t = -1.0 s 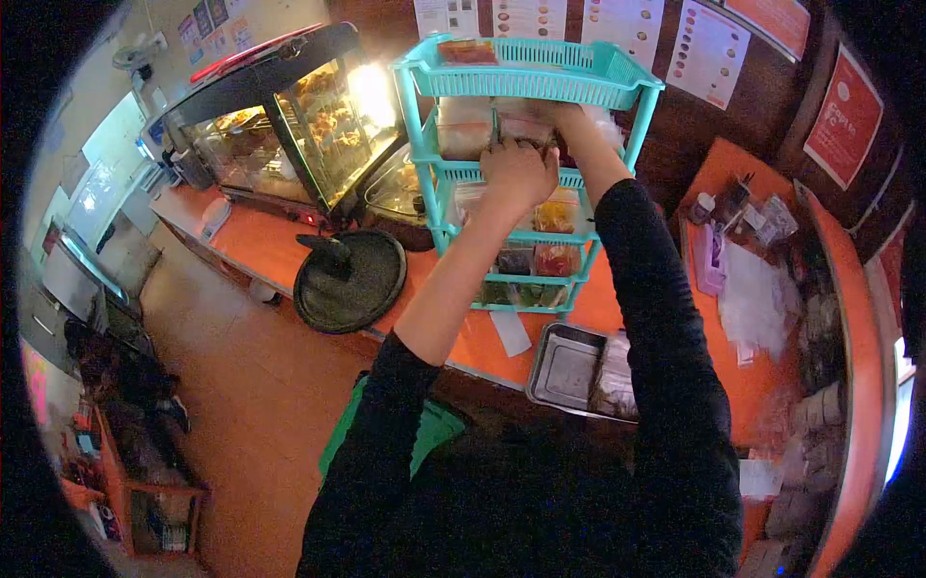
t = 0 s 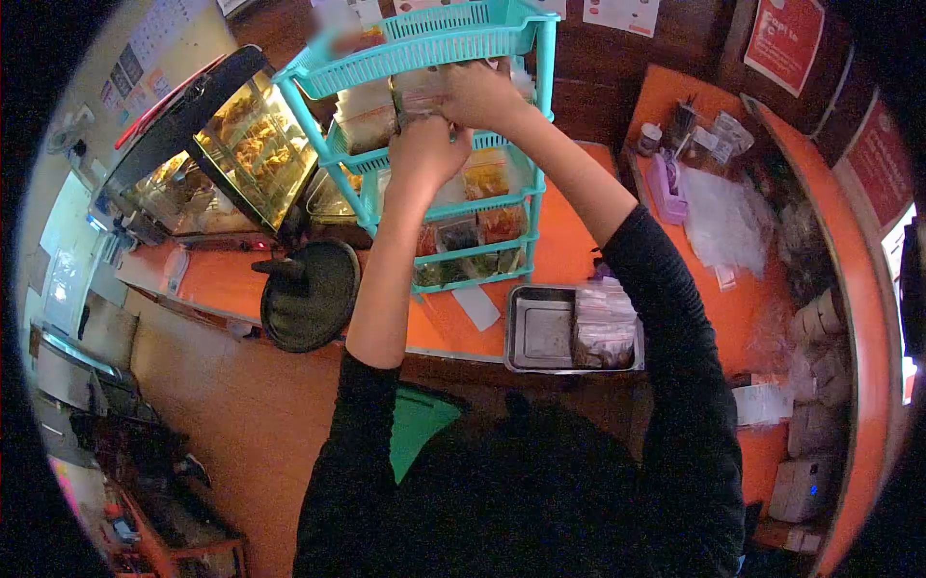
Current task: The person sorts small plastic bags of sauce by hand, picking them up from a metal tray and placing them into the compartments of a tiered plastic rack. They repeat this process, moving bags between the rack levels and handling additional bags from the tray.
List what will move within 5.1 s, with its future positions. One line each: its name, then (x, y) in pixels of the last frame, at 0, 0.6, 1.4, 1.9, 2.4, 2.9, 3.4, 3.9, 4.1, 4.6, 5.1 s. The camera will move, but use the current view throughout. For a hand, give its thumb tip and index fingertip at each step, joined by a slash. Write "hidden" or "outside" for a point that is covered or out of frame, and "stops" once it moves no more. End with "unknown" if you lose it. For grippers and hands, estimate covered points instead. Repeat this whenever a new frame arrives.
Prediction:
small clear bag of brownish sauce: (420, 95) (444, 96) (435, 100) stops
small clear bag of dark sauce: (602, 347) (602, 347) (602, 347) (602, 347) (600, 344) (602, 350) (627, 315) (608, 299) (609, 296) (584, 309) (526, 270)
small clear bag of dark sauce: hidden hidden hidden hidden hidden hidden (655, 349) (655, 349) (655, 349) (655, 349) (620, 334)
left hand: (470, 127)/(449, 136) (441, 132)/(431, 124) (625, 403)/(620, 403) (531, 482)/(524, 469) (444, 436)/(441, 431) (573, 364)/(577, 348) (622, 299)/(639, 292) (593, 290)/(610, 290) (585, 287)/(607, 284) (569, 292)/(592, 285) (529, 267)/(546, 249)
right hand: (433, 106)/(441, 73) (477, 162)/(484, 130) (660, 469)/(657, 471) (621, 415)/(622, 415) (602, 348)/(610, 328) (625, 352)/(627, 341) (646, 299)/(650, 297) (630, 281)/(637, 277) (655, 270)/(653, 272) (609, 282)/(607, 282) (622, 304)/(627, 294)

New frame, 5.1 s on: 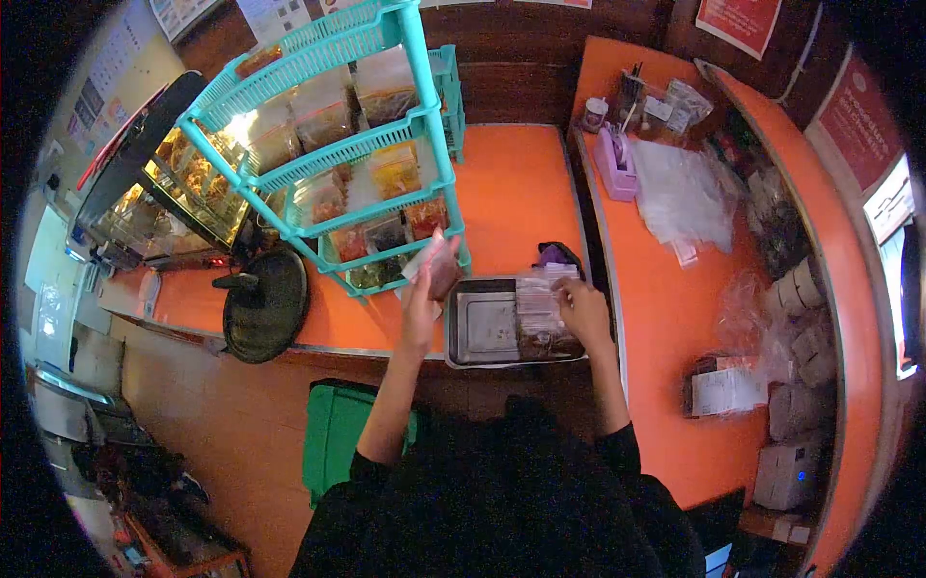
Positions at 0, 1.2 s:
small clear bag of dark sauce: (437, 267) (489, 315)
small clear bag of dark sauce: (548, 327) (504, 322)
left hand: (430, 266)/(453, 244) (485, 299)/(503, 286)
right hand: (556, 293)/(561, 282) (508, 291)/(508, 288)

